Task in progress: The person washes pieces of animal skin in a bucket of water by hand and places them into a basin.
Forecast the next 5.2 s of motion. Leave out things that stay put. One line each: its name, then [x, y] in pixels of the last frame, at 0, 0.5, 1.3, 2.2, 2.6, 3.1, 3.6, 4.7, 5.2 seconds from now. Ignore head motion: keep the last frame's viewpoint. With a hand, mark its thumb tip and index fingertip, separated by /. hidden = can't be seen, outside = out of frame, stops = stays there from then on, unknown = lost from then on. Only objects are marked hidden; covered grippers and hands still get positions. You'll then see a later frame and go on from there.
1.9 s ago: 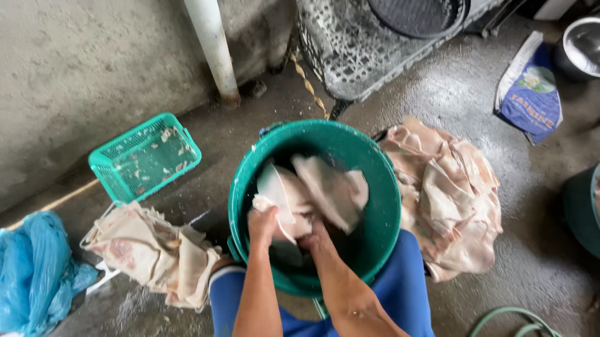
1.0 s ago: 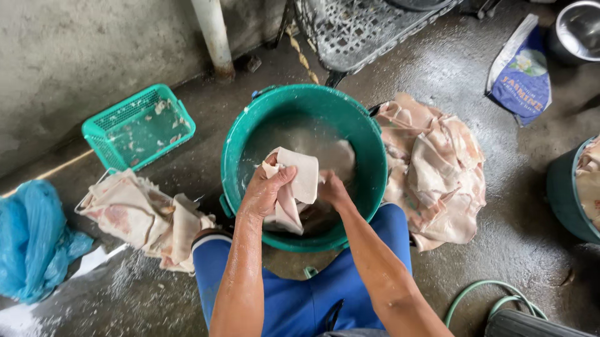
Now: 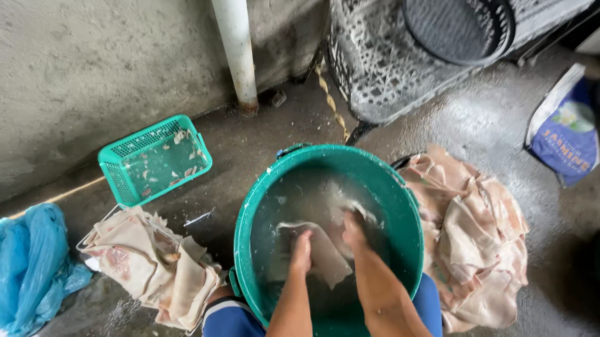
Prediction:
bunch of pale animal skin sheets: [323, 248] [302, 212] [312, 222] [297, 243] [312, 246] [310, 251] [282, 248] [298, 242] [303, 244]
left hand: [314, 227]/[310, 228] [276, 211]/[297, 204] [290, 226]/[297, 223] [283, 228]/[277, 235] [286, 225]/[297, 238] [302, 225]/[287, 224] [284, 224]/[259, 200] [286, 224]/[276, 220] [320, 252]/[311, 244]
right hand: [343, 210]/[347, 208] [314, 220]/[310, 213] [316, 193]/[316, 183] [297, 253]/[295, 237] [302, 224]/[305, 215] [309, 218]/[304, 212] [290, 265]/[287, 259] [304, 228]/[298, 229] [349, 220]/[360, 201]

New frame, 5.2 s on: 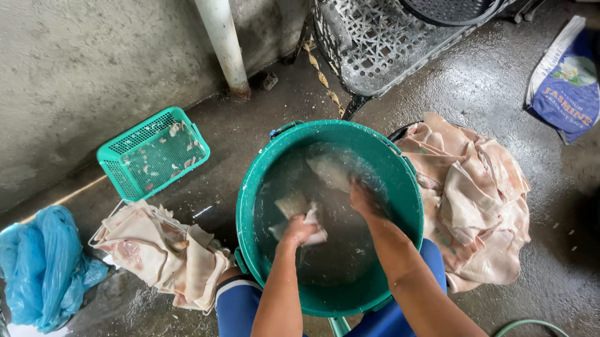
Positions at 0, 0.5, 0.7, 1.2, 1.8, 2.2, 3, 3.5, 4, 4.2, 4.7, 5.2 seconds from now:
bunch of pale animal skin sheets: [302, 220] [322, 201] [331, 204] [303, 206] [298, 217] [308, 215] [322, 196] [315, 208] [316, 216] [314, 218] [324, 173] [326, 217]
left hand: [320, 226]/[310, 220] [310, 202]/[310, 195] [292, 199]/[293, 196] [287, 196]/[292, 198] [276, 203]/[279, 206] [304, 202]/[293, 188] [316, 218]/[322, 215] [288, 201]/[279, 200] [292, 219]/[285, 217] [294, 210]/[293, 204] [313, 193]/[311, 180] [310, 241]/[306, 240]
right hand: [347, 193]/[356, 174] [365, 187]/[358, 178] [368, 184]/[364, 164] [318, 215]/[306, 196] [299, 214]/[301, 194] [315, 209]/[323, 196] [339, 188]/[332, 190] [315, 188]/[319, 180] [315, 198]/[309, 196] [314, 201]/[313, 201] [343, 191]/[343, 167] [348, 230]/[342, 211]

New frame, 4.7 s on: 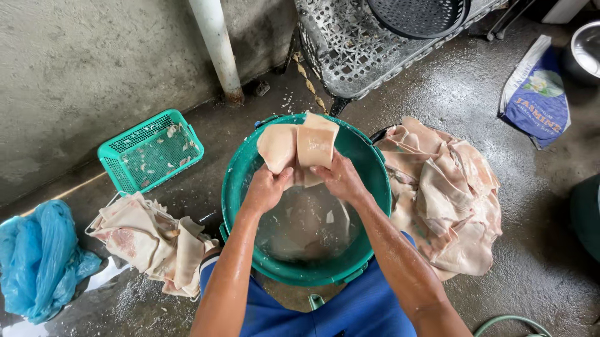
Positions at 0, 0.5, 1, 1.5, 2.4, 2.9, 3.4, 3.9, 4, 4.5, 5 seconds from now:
bunch of pale animal skin sheets: [300, 154] [305, 199] [308, 200] [307, 198] [308, 199] [313, 184] [316, 184] [313, 193] [313, 187] [315, 187] [368, 172]
left hand: [289, 171]/[289, 161] [292, 223]/[289, 223] [292, 224]/[290, 223] [292, 224]/[292, 221] [293, 224]/[293, 220] [291, 208]/[293, 200] [293, 210]/[295, 203] [292, 215]/[292, 212] [291, 211]/[294, 205] [295, 210]/[294, 206] [379, 179]/[374, 176]
right hand: [317, 170]/[317, 150] [325, 212]/[320, 194] [323, 214]/[317, 193] [324, 214]/[317, 195] [322, 213]/[316, 194] [334, 198]/[325, 177] [337, 199]/[331, 179] [329, 209]/[326, 188] [332, 203]/[327, 183] [331, 204]/[328, 184] [392, 197]/[400, 178]

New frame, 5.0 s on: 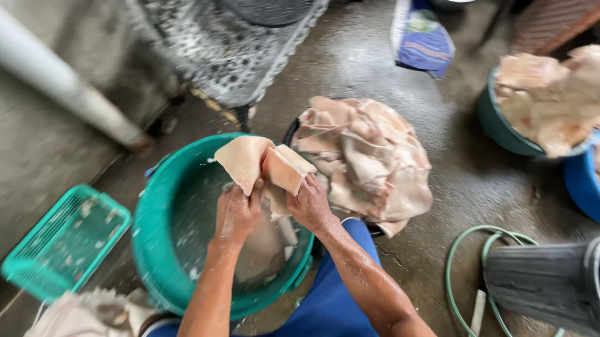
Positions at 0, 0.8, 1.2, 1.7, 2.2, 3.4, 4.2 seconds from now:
bunch of pale animal skin sheets: [265, 173] [373, 157] [372, 153] [372, 147] [375, 155] stops
handful of small animal skin scraps: hidden hidden hidden hidden hidden [220, 251] [226, 230]
left hand: [261, 181]/[258, 179] [372, 140]/[363, 138] [372, 170]/[371, 153] [370, 166]/[373, 147] [343, 143]/[346, 118] [208, 226]/[213, 222] [195, 233]/[224, 222]
right hand: [289, 190]/[286, 169] [396, 160]/[397, 153] [376, 163]/[393, 155] [372, 161]/[383, 152] [345, 143]/[348, 126] [219, 243]/[220, 224] [227, 219]/[229, 212]

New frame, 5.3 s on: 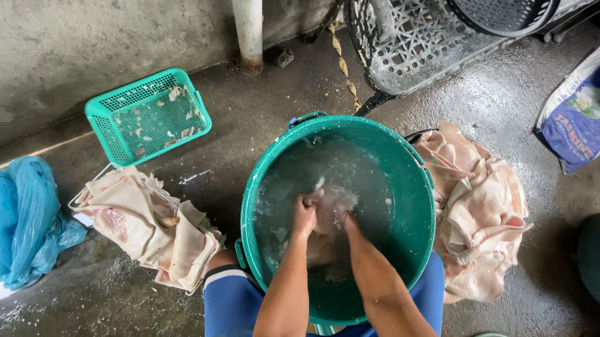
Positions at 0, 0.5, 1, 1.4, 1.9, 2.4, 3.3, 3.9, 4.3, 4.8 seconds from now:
handful of small animal skin scraps: [326, 208] [321, 206] [317, 226] [340, 189] [308, 216] [324, 182] [390, 208] [390, 213] [428, 212] [503, 244]
left hand: [313, 200]/[312, 195] [323, 209]/[321, 213] [294, 209]/[287, 216] [334, 180]/[335, 191] [304, 226]/[303, 222] [335, 206]/[305, 161] [406, 252]/[402, 222] [409, 252]/[403, 222] [457, 254]/[464, 217] [512, 267]/[537, 243]
right hand: [329, 196]/[330, 198] [327, 192]/[323, 195] [334, 211]/[330, 213] [354, 185]/[345, 182] [315, 211]/[311, 214] [338, 205]/[342, 182] [445, 276]/[467, 242] [427, 249]/[441, 237] [476, 248]/[483, 237] [564, 270]/[572, 272]

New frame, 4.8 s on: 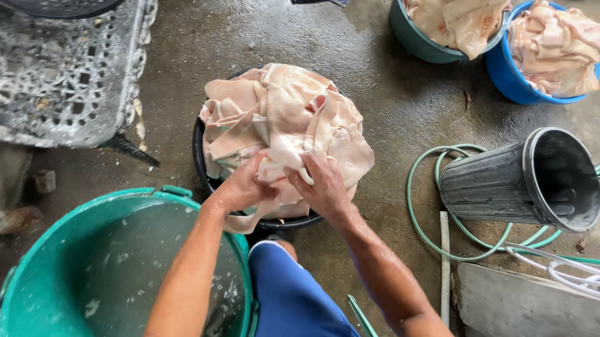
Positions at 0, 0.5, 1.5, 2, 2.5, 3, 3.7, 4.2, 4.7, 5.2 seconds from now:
handful of small animal skin scraps: [279, 167] [318, 182] [312, 162] [306, 190] stops
thick bundle of folded animal skins: hidden hidden hidden hidden [218, 260] [206, 247] [217, 253] [221, 256] [224, 259] [203, 265]
left hand: [276, 195]/[276, 154] [299, 193]/[303, 168] [307, 168]/[301, 133] [144, 259]/[108, 248] [182, 276]/[186, 279] [163, 272]/[175, 266] [168, 276]/[183, 279] [179, 269]/[198, 268] [181, 256]/[202, 251] [164, 280]/[191, 269]
right hand: [287, 170]/[296, 162] [325, 182]/[333, 179] [315, 162]/[321, 150] [164, 237]/[162, 215] [210, 237]/[229, 222] [205, 239]/[222, 228] [200, 239]/[216, 231] [200, 244]/[214, 237] [198, 241]/[210, 236] [187, 237]/[197, 237]

